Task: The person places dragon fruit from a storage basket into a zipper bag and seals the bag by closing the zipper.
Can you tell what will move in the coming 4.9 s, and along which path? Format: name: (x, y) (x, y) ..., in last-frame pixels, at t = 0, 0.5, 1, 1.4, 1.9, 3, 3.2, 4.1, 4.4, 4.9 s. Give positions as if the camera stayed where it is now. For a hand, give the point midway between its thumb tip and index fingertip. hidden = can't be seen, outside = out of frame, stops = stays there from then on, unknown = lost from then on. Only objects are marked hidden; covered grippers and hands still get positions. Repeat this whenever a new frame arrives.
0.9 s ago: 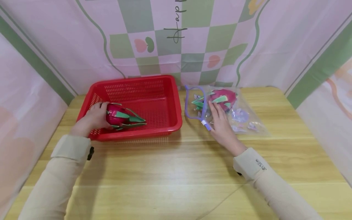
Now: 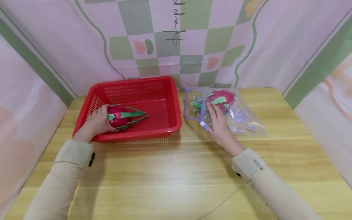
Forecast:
pink dragon fruit: (118, 117) (119, 115) (122, 102) (134, 98) (151, 96) (180, 97) (184, 96) (194, 99) (200, 96) (205, 100)
left hand: (121, 117) (123, 115) (125, 104) (138, 100) (155, 98) (185, 99) (189, 99) (197, 100) (204, 99) (210, 102)

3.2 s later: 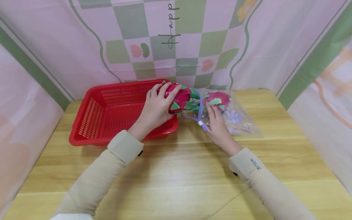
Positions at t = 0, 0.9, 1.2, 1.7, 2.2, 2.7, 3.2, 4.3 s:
pink dragon fruit: (179, 98) (188, 100) (194, 98) (198, 102) (199, 105) (198, 107) (199, 107) (201, 111)
left hand: (185, 101) (193, 102) (199, 100) (205, 103) (206, 106) (204, 108) (206, 108) (210, 107)
right hand: (212, 112) (213, 111) (216, 110) (216, 112) (220, 106) (222, 112) (216, 121) (218, 116)

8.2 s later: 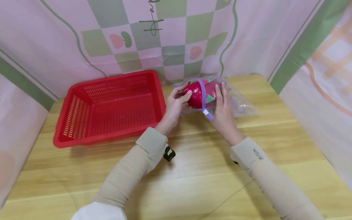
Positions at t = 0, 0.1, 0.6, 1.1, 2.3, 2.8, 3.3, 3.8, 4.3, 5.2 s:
pink dragon fruit: (200, 95) (200, 94) (204, 96) (204, 96) (205, 100) (206, 98) (205, 99) (202, 97) (202, 103) (202, 103)
clear zipper bag with purple zip: (218, 98) (218, 97) (218, 98) (217, 98) (216, 99) (217, 99) (215, 98) (213, 97) stops
left hand: (197, 88) (198, 88) (204, 92) (205, 92) (206, 96) (206, 96) (206, 96) (197, 96) (192, 100) (198, 109)
right hand: (217, 99) (217, 99) (216, 99) (215, 101) (218, 102) (223, 105) (215, 105) (209, 102) (204, 102) (208, 107)

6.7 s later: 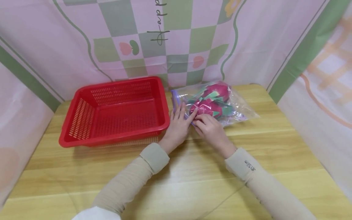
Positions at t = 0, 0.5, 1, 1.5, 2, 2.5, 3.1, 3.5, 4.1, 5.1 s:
left hand: (200, 117) (195, 113) (196, 114) (193, 110) (193, 108) (191, 105) (193, 104) (193, 105) (190, 101) (186, 101)
right hand: (201, 124) (201, 122) (199, 118) (203, 121) (198, 118) (200, 121) (198, 119) (202, 118) (207, 121) (212, 124)

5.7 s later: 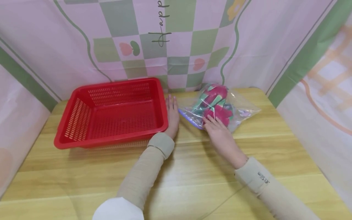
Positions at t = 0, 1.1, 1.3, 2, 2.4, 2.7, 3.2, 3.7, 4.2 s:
pink dragon fruit: (218, 115) (218, 115) (215, 119) (219, 117) (217, 117) (214, 117) (211, 116) (210, 117) (208, 116)
clear zipper bag with purple zip: (217, 108) (217, 108) (218, 111) (216, 112) (214, 113) (210, 112) (207, 112) stops
left hand: (181, 102) (181, 102) (190, 103) (221, 113) (218, 116) (213, 115) (213, 109) (207, 104) (211, 108)
right hand: (214, 129) (207, 123) (223, 107) (248, 100) (248, 100) (244, 102) (236, 102) (233, 108) (232, 108)

